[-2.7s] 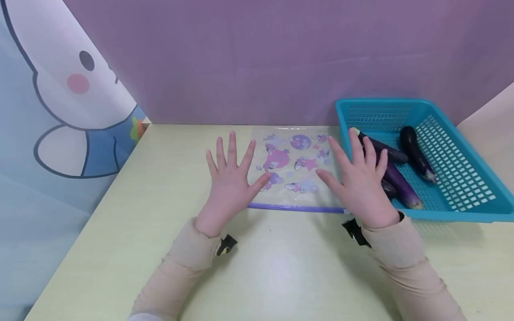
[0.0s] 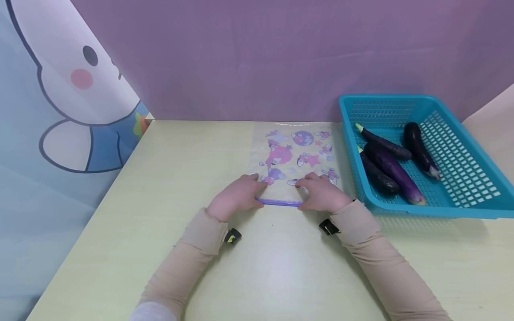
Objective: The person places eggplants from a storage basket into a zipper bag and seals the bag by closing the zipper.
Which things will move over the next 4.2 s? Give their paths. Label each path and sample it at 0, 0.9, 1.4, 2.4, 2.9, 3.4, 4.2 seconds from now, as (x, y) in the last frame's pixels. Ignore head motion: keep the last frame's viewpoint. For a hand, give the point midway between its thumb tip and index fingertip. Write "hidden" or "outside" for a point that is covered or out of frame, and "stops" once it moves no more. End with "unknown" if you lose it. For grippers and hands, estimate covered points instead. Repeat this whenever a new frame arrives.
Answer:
left hand: (264, 195) (263, 191) (264, 192) (267, 179) (271, 168) stops
right hand: (296, 197) (298, 194) (297, 185) (297, 168) stops

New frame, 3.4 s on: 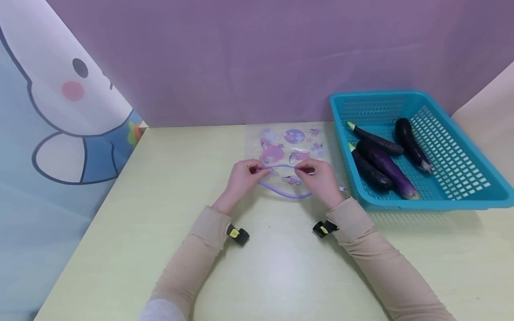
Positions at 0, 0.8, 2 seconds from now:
right hand: (294, 170) (293, 172) (318, 152)

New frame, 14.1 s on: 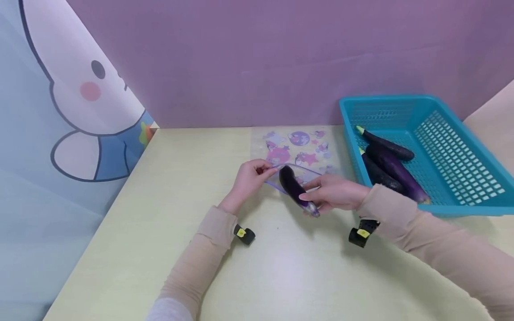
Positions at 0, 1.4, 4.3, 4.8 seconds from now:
curved dark purple eggplant: (296, 192) (280, 165) hidden hidden
right hand: (298, 195) (278, 174) unknown

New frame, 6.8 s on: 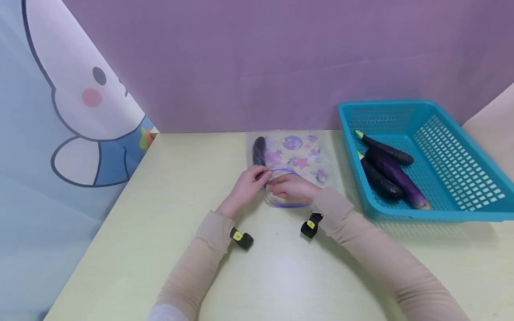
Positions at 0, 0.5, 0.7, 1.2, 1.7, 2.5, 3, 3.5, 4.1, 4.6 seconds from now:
right hand: (268, 185) (269, 189) (270, 187) (278, 181) (285, 177) (305, 163) (321, 157) (324, 152) (339, 143) (347, 142)

